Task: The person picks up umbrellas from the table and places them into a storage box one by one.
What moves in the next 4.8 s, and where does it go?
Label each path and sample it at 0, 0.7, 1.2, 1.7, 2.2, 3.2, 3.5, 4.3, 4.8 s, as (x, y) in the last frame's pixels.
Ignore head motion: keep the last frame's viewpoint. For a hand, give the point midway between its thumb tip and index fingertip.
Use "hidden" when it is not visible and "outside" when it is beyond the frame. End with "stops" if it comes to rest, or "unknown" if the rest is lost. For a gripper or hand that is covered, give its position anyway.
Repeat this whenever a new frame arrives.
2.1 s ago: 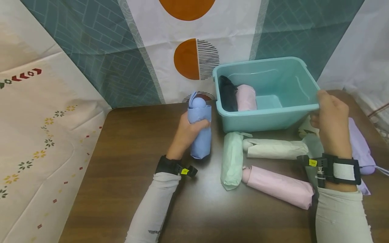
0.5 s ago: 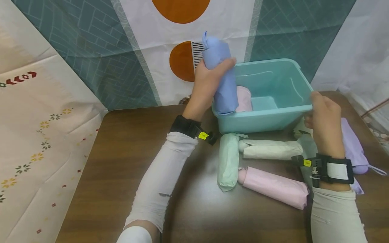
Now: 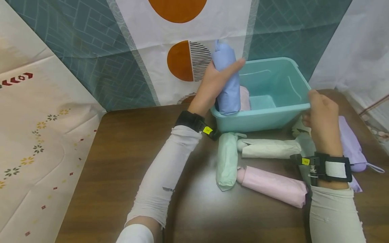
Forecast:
blue folded umbrella: (227, 79) (232, 84) (234, 88) (235, 90) (239, 96) stops
left hand: (233, 60) (224, 71) (226, 74) (234, 79) (238, 79) (202, 92) (195, 100) (200, 116) (213, 127)

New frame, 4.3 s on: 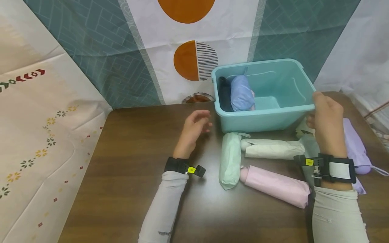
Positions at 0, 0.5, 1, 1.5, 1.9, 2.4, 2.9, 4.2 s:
mint green folded umbrella: (230, 161) (230, 161) (230, 161) (230, 160) (226, 161) (214, 156) (210, 153) (201, 123)
left hand: (205, 115) (217, 126) (223, 132) (231, 139) (226, 141) (214, 133) (213, 137) (200, 109)

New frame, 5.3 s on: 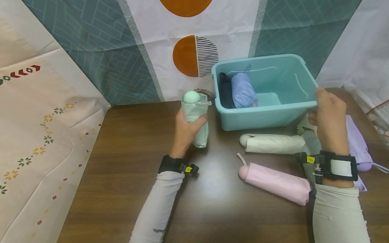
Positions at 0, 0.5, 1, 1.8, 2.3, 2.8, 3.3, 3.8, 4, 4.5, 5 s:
mint green folded umbrella: (196, 119) (201, 99) (223, 62) (232, 67) (232, 70) (235, 78) (240, 81) (242, 82) (244, 83) (247, 90) (255, 93)
left hand: (199, 110) (205, 87) (226, 51) (234, 56) (234, 59) (230, 64) (233, 69) (236, 73) (239, 75) (254, 88) (241, 78)

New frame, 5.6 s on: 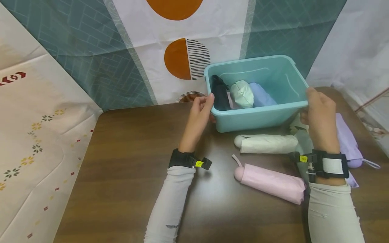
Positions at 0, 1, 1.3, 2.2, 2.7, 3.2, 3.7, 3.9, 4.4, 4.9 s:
right hand: (305, 97) (305, 97) (305, 98) (306, 98) (322, 98) (300, 125) (275, 155) (262, 170) (254, 179) (255, 177)

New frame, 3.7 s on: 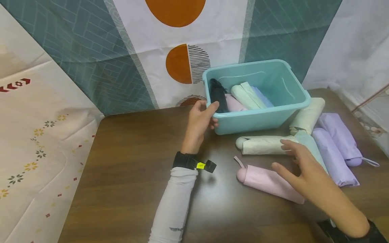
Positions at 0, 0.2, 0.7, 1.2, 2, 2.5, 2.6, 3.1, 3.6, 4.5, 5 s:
pink folded umbrella: (271, 184) (271, 184) (271, 182) (271, 181) (278, 169) (278, 165) (275, 165) (275, 163) (272, 158) (293, 153) (293, 116)
right hand: (277, 155) (264, 170) (256, 179) (258, 178) (268, 168) (271, 161) (269, 161) (270, 155) (264, 152) (285, 141) (284, 104)

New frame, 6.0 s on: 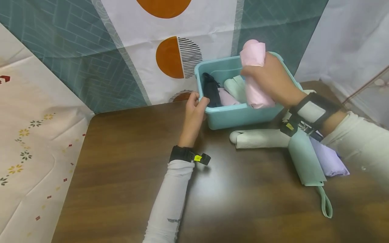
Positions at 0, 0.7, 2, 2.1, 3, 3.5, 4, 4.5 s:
pink folded umbrella: (256, 74) (241, 79) (226, 88) stops
right hand: (245, 65) (227, 76) (228, 77) (230, 74) (240, 86) (245, 106) (254, 119) (253, 126)

